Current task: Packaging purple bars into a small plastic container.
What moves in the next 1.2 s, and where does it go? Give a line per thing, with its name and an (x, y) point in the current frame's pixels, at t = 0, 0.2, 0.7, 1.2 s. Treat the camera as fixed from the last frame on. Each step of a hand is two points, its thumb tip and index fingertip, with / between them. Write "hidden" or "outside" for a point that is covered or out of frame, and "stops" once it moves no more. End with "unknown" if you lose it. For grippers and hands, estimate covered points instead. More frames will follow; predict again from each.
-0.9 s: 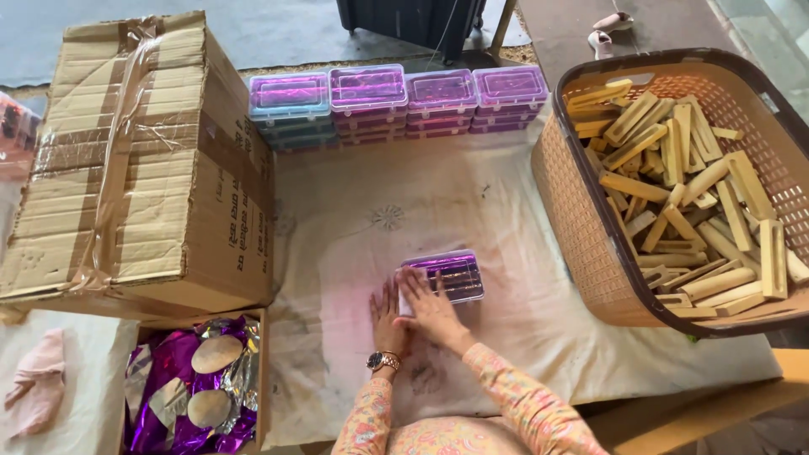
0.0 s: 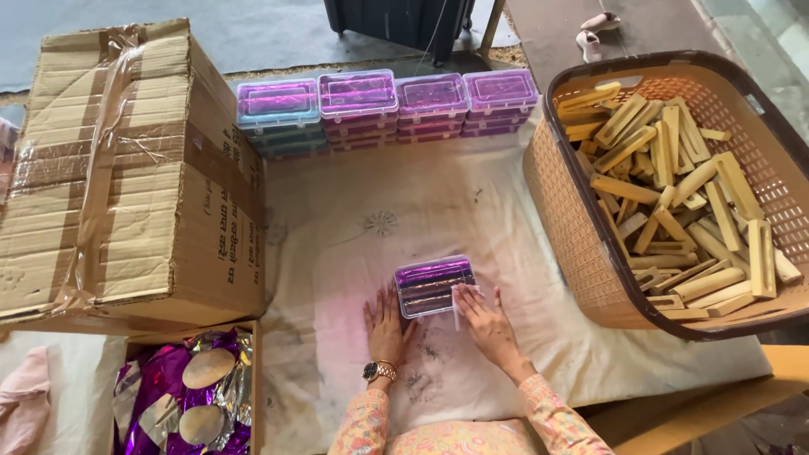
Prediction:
small white wiping cloth: (463, 301) (452, 296) (450, 276) (428, 305)
right hand: (468, 318)/(457, 289) (435, 317)/(447, 282) (431, 301)/(453, 257) (431, 326)/(420, 295)

